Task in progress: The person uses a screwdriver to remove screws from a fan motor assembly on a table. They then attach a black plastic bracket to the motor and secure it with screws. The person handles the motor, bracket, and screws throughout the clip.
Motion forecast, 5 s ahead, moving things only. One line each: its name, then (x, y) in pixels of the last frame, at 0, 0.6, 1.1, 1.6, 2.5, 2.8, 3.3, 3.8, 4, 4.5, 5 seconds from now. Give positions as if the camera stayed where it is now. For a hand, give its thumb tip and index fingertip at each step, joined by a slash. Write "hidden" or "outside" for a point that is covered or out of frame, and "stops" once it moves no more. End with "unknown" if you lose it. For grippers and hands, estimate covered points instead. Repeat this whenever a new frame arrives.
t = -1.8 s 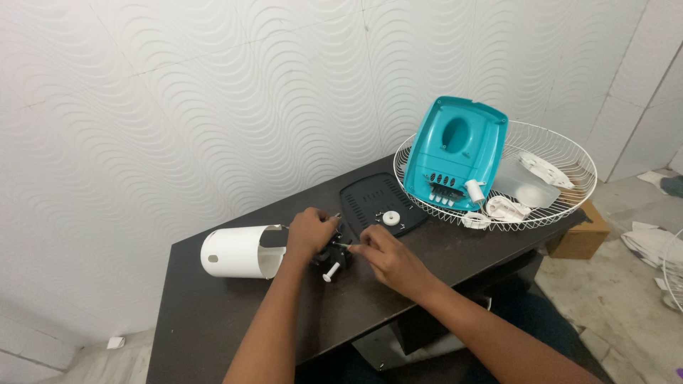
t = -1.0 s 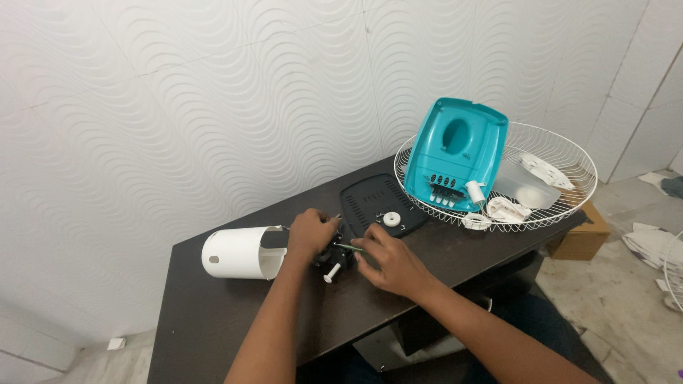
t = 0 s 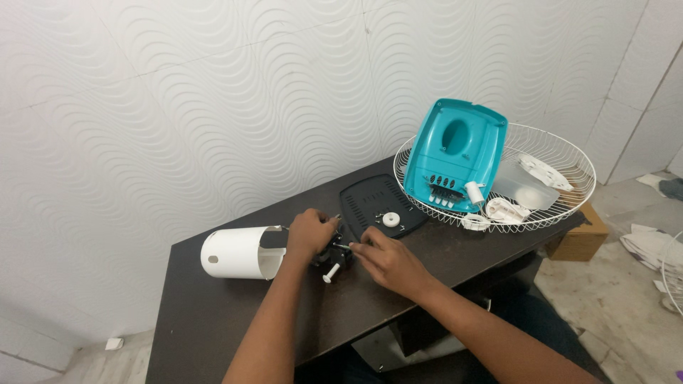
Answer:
left hand: (337, 220)/(327, 222) (336, 220)/(327, 222) (336, 220)/(327, 222) (337, 219)/(326, 222) (337, 218)/(326, 222) (336, 220)/(326, 221) (337, 218)/(326, 222) (335, 219)/(326, 222) (337, 219)/(328, 222) (337, 220)/(326, 222) (340, 218)/(339, 208)

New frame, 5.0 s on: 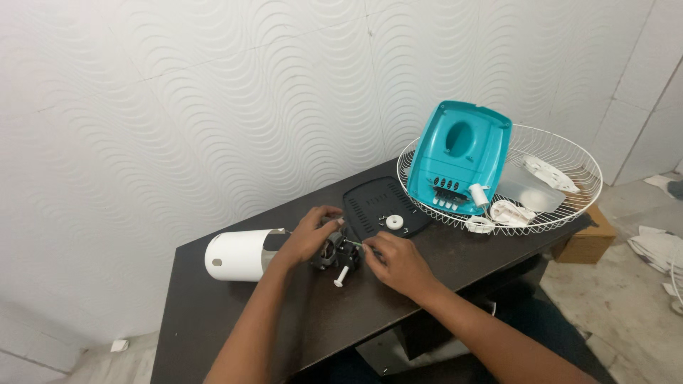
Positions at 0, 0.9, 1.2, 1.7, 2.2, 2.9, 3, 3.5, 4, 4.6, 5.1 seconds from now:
left hand: (341, 221)/(340, 211) (339, 243)/(345, 236) stops

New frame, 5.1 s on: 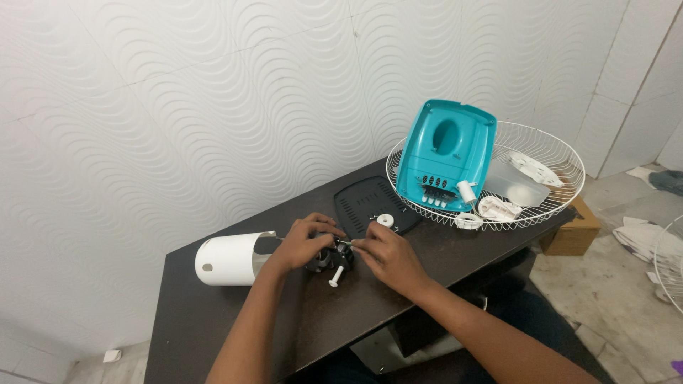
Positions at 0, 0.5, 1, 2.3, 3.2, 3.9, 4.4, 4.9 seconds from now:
green-handled screwdriver: (356, 244) (357, 246) (360, 246) (360, 245) (372, 238) (373, 227) (399, 213) (383, 222)
black plastic bracket with white knob: (343, 259) (342, 260) (343, 261) (342, 262) (350, 271) (354, 271) (343, 266) (335, 265)
left hand: (330, 241)/(341, 235) (329, 243)/(342, 235) (329, 242)/(342, 235) (330, 242)/(342, 236) (347, 253)/(354, 239) (345, 254)/(355, 240) (331, 249)/(345, 239) (323, 250)/(336, 238)
right hand: (356, 252)/(354, 242) (356, 250)/(358, 243) (356, 248)/(358, 245) (359, 252)/(358, 242) (354, 252)/(358, 256) (360, 242)/(364, 246) (382, 224)/(379, 220) (379, 231)/(378, 226)

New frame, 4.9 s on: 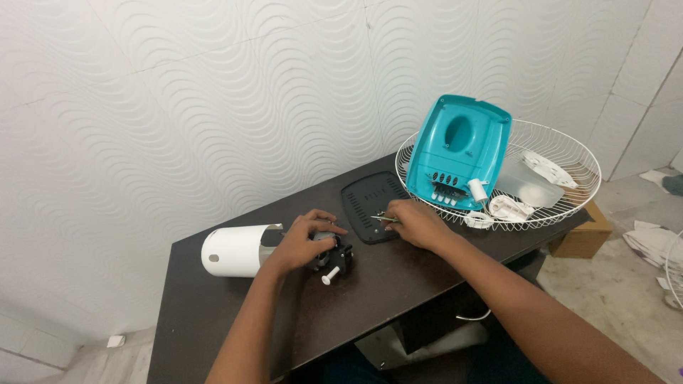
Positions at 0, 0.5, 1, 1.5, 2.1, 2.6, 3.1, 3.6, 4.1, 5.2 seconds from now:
green-handled screwdriver: (391, 220) (383, 213) (348, 232) (344, 227) (369, 210) (403, 218) (398, 222) (371, 242) (388, 219) (512, 171)
black plastic bracket with white knob: (341, 261) (340, 262) (338, 263) (340, 264) (341, 261) (341, 262) (342, 262) (346, 257) (372, 236) (491, 188)
left hand: (330, 246)/(343, 234) (329, 243)/(343, 231) (328, 241)/(339, 218) (331, 243)/(336, 218) (330, 244)/(338, 218) (330, 245)/(338, 220) (331, 243)/(339, 219) (332, 227)/(340, 214) (327, 223)/(336, 221) (322, 236)/(321, 226)
right hand: (387, 228)/(386, 224) (368, 223)/(366, 218) (334, 250)/(346, 245) (338, 249)/(342, 243) (357, 227)/(360, 227) (389, 227)/(388, 222) (388, 229)/(392, 221) (352, 261)/(350, 243) (383, 226)/(374, 227) (497, 186)/(507, 176)

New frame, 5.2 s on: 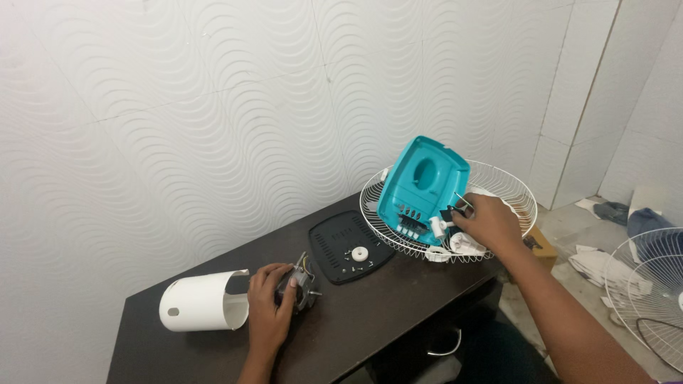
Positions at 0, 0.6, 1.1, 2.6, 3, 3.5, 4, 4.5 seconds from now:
green-handled screwdriver: (466, 204) (460, 211) hidden hidden hidden hidden hidden (337, 262)
grey metal fan motor: (298, 287) (297, 284) (295, 284) (303, 287) (314, 276) (337, 254) (324, 258) (312, 268)
black plastic bracket with white knob: (449, 221) (445, 228) (447, 235) stops
left hand: (293, 279)/(291, 268) (262, 279)/(271, 264) (264, 275)/(270, 272) (275, 285)/(274, 264) (268, 286)/(266, 266) (274, 283)/(274, 267) (309, 288)/(287, 260) (320, 296)/(290, 256)
right hand: (455, 218)/(463, 209) (440, 223)/(450, 210) (353, 267)/(353, 243) (298, 320)/(296, 263) (307, 290)/(304, 254) (360, 232)/(322, 255) (337, 245)/(328, 260) (317, 283)/(311, 253)

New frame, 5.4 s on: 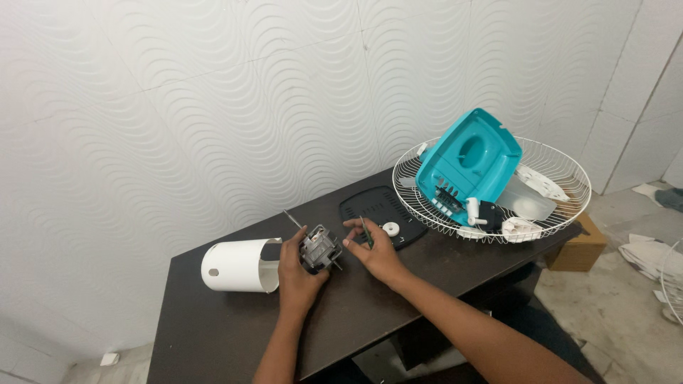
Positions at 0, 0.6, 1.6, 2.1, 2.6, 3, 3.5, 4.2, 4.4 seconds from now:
green-handled screwdriver: (368, 236) (358, 242) (360, 255) (376, 262) (393, 270) stops
left hand: (325, 269)/(306, 228) (327, 260)/(301, 237) (274, 299)/(235, 252) (271, 295)/(237, 256) (270, 294)/(245, 261) (282, 301)/(277, 286) (334, 282)/(317, 240) (272, 240)/(277, 214) (246, 249)/(263, 215)
right hand: (344, 242)/(344, 226) (346, 244)/(343, 243) (355, 261)/(351, 247) (349, 272)/(346, 264) (374, 247)/(373, 243) (364, 249)/(363, 243) (353, 267)/(350, 259) (470, 168)/(438, 153) (513, 165)/(470, 152)

